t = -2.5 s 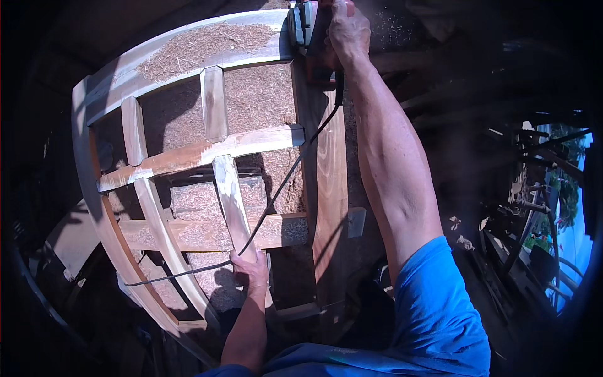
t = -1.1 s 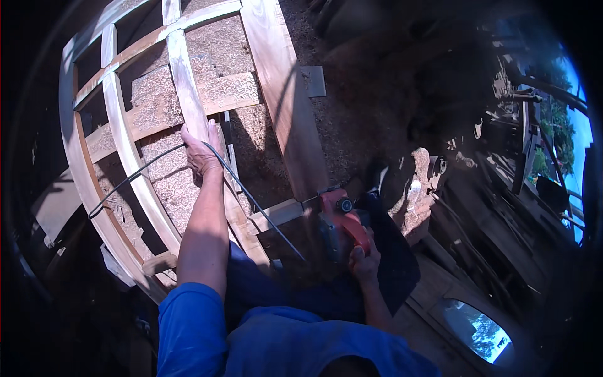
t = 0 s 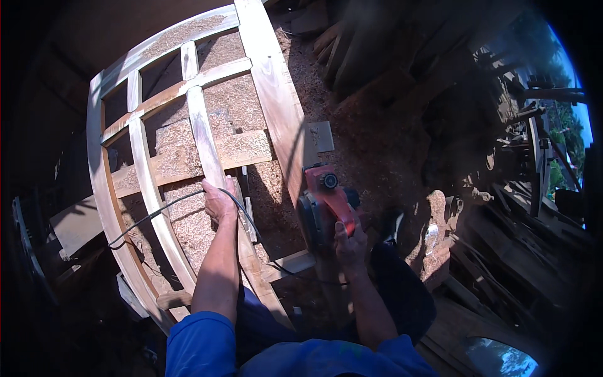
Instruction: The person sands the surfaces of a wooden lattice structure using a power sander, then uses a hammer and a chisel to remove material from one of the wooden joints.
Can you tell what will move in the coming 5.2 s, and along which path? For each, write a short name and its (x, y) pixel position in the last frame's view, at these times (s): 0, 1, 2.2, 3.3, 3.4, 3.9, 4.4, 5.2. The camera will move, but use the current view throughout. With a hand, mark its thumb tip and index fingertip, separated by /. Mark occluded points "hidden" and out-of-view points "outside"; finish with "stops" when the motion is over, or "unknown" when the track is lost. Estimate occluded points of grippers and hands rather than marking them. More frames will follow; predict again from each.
red electric hand planer: (326, 205) (298, 114) (273, 44) (246, 10) outside (282, 37) (258, 62) (195, 73)
black power cord: (231, 196) (228, 208) (241, 216) (262, 192) (257, 179) (225, 207) (225, 204) (221, 181)
left hand: (229, 178)/(206, 181) (229, 192)/(206, 192) (233, 197)/(209, 198) (241, 210)/(214, 213) (240, 201)/(213, 201) (235, 199)/(210, 201) (234, 194)/(213, 198) (205, 175)/(209, 187)
right hand: (335, 226)/(347, 210) (311, 127)/(322, 115) (279, 31)/(286, 34) outside outside (297, 25)/(295, 23) (278, 60)/(265, 48) (200, 69)/(194, 60)

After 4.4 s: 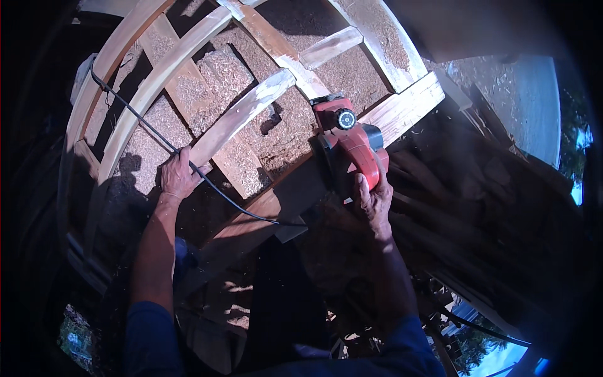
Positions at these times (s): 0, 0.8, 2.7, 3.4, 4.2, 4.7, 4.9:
red electric hand planer: (351, 149) (311, 78) (328, 104) (346, 140) (268, 34) (237, 5) outside
black power cord: (188, 164) (207, 150) (207, 151) (205, 150) (212, 155) (208, 150) (208, 147)
left hand: (202, 168)/(188, 147) (204, 129)/(196, 136) (204, 131)/(198, 138) (204, 132)/(198, 138) (207, 133)/(201, 139) (204, 130)/(196, 132) (210, 130)/(203, 129)
right hand: (357, 176)/(371, 151) (317, 88)/(332, 65) (342, 133)/(352, 105) (361, 170)/(370, 142) (268, 34)/(287, 19) outside outside

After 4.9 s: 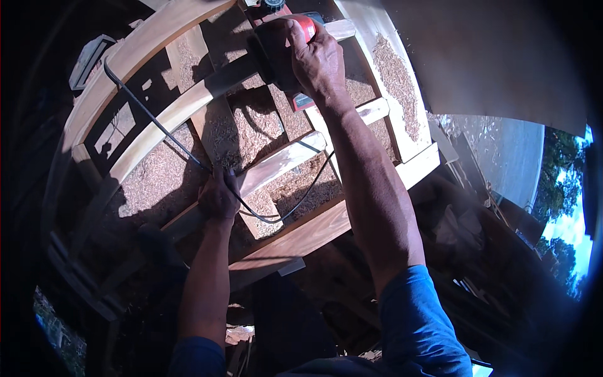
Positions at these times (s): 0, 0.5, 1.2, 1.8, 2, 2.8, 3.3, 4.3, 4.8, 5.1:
red electric hand planer: (287, 45) (269, 21) (311, 39) (362, 218) (358, 207) (341, 137) (363, 208) (320, 80) (344, 144) (370, 216)
black power cord: (226, 186) (228, 183) (232, 187) (219, 180) (218, 182) (220, 185) (217, 180) (206, 172) (215, 177) (214, 179)
left hand: (230, 170)/(221, 166) (234, 174)/(227, 179) (230, 173)/(222, 176) (225, 167)/(211, 160) (222, 168)/(210, 162) (219, 169)/(209, 163) (219, 166)/(209, 160) (209, 166)/(204, 159) (217, 167)/(209, 159) (220, 167)/(208, 160)
right hand: (290, 24)/(301, 25) outside (326, 16)/(326, 20) (368, 250)/(379, 229) (365, 240)/(376, 216) (342, 155)/(355, 132) (366, 239)/(376, 216) (302, 84)/(320, 67) (341, 165)/(353, 139) (370, 241)/(379, 219)

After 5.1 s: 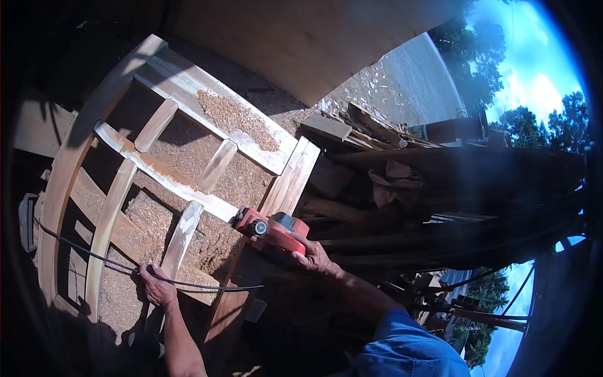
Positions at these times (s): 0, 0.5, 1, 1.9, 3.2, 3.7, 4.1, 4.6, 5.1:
red electric hand planer: (276, 236) (243, 219) (194, 193) (164, 183) (205, 202) (184, 187) (167, 170) (135, 155) (121, 146)
right hand: (289, 254)/(286, 232) (256, 241)/(255, 216) (196, 213)/(200, 187) (170, 193)/(175, 169) (217, 219)/(220, 196) (188, 200)/(196, 177) (167, 179)/(175, 160) (131, 153)/(141, 132) (112, 138)/(125, 124)

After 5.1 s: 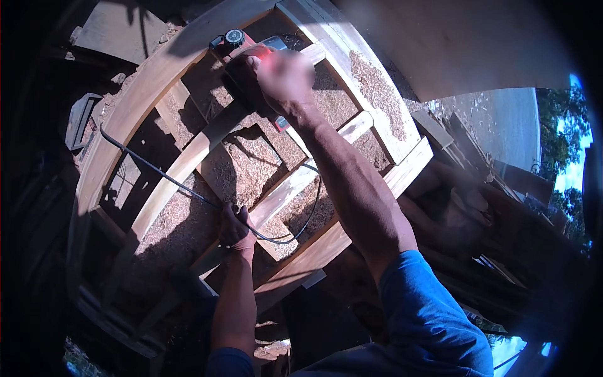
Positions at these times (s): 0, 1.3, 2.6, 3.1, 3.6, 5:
red electric hand planer: (256, 74) (306, 118) (341, 192) (178, 195) (172, 191) (261, 87)
black power cord: (237, 217) (241, 216) (193, 202) (69, 177) (99, 167) (114, 184)
left hand: (244, 208)/(229, 201) (247, 205)/(231, 201) (207, 193)/(184, 184) (75, 121)/(85, 133) (111, 118)/(113, 121) (109, 122)/(110, 126)
right hand: (250, 61)/(265, 51) (324, 124)/(328, 104) (375, 182)/(367, 168) (168, 215)/(198, 201) (150, 214)/(181, 204) (259, 83)/(298, 85)

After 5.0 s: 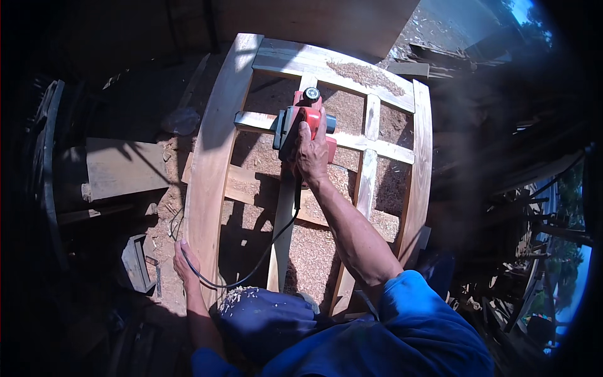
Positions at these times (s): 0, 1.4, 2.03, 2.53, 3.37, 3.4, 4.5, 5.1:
red electric hand planer: (303, 127) (371, 214) (444, 169) (433, 117) (428, 108) (431, 120) (430, 113) (426, 80)
black power cord: (221, 287) (271, 279) (335, 180) (331, 185) (321, 200) (322, 201) (321, 219) (332, 183)
left hand: (183, 241)/(183, 245) (183, 238)/(182, 237) (290, 135)/(271, 129) (287, 166)/(262, 157) (273, 172)/(252, 163) (275, 171)/(255, 164) (266, 159)/(255, 166) (264, 159)/(253, 166)
right hand: (303, 125)/(324, 110) (381, 223)/(388, 203) (452, 168)/(446, 164) (446, 121)/(441, 118) (439, 109)/(434, 106) (440, 122)/(436, 118) (436, 114)/(438, 113) (435, 69)/(435, 74)

